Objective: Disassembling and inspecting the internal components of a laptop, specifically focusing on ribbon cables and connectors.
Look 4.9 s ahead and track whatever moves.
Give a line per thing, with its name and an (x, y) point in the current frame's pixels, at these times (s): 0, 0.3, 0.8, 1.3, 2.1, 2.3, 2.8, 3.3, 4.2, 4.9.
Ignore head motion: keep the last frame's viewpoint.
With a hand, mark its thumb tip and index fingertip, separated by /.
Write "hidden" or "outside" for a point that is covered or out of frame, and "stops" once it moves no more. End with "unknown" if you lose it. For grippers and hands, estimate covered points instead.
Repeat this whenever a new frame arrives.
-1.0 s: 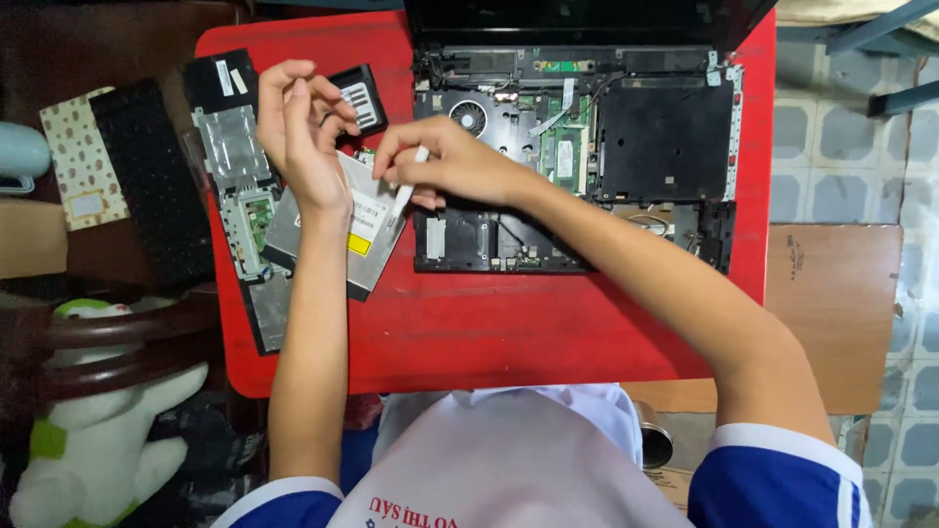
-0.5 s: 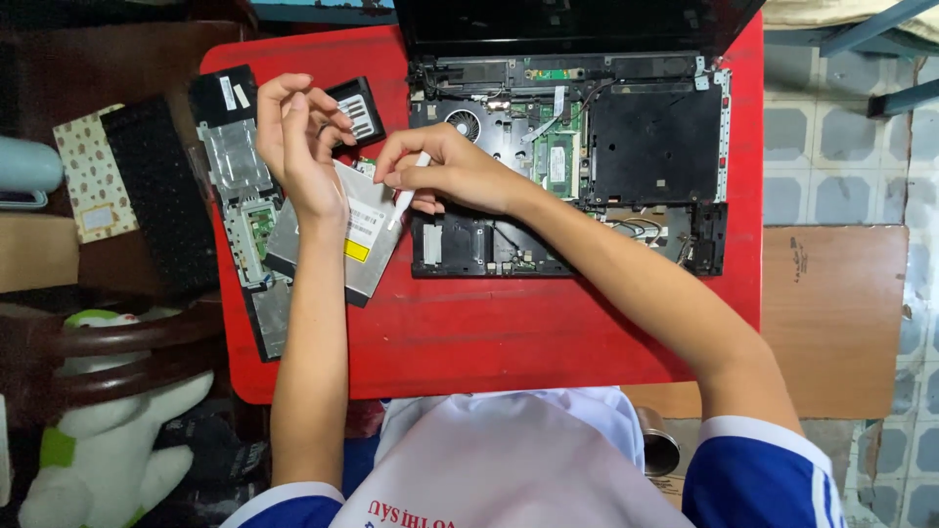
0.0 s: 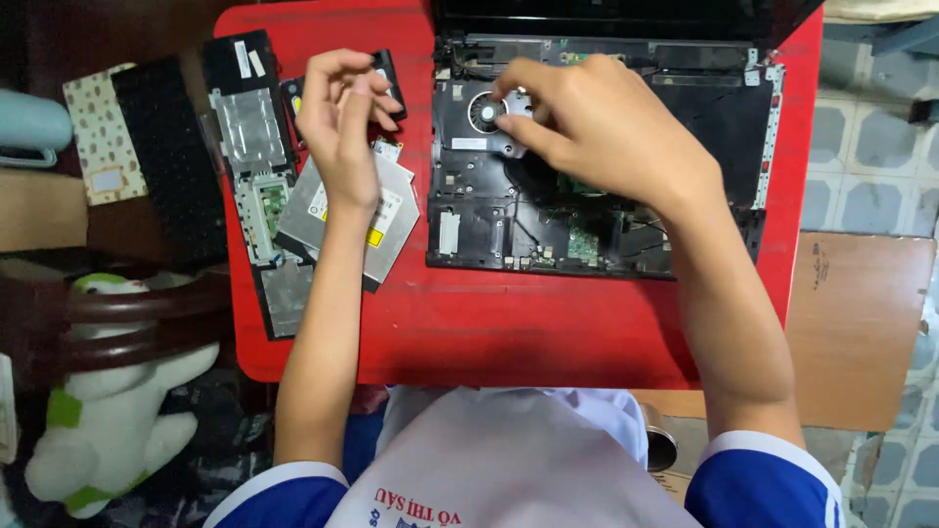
left hand: (361, 79)/(368, 64) (377, 79)/(383, 70) (382, 82)/(389, 71) (387, 82)/(394, 74) (392, 82)/(398, 77) (393, 84)/(400, 77) (397, 84)/(404, 76) (395, 86)/(402, 75) (402, 85)/(410, 82) (407, 87)/(415, 84)
right hand: (507, 121)/(500, 106) (501, 159)/(501, 138) (498, 169)/(522, 163) (514, 173)/(511, 171) (525, 177)/(512, 166) (519, 179)/(512, 169) (522, 182)/(518, 174) (518, 189)/(516, 173) (518, 182)/(517, 166) (518, 182)/(518, 165)

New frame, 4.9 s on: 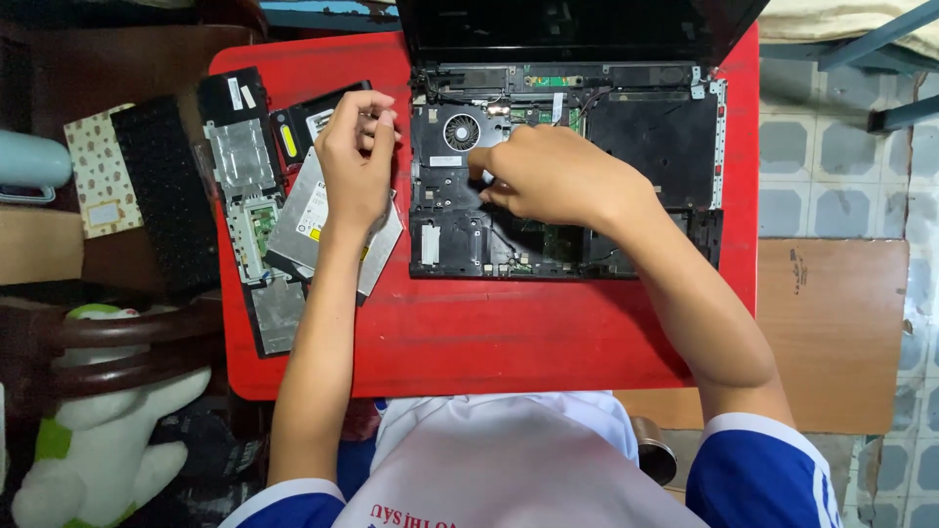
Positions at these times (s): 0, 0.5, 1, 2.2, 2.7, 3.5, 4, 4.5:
right hand: (491, 194)/(491, 179) (490, 203)/(495, 188) (497, 207)/(483, 192) (499, 204)/(471, 190) (497, 205)/(484, 199) (494, 217)/(454, 192) (495, 209)/(470, 191) (499, 212)/(463, 192)

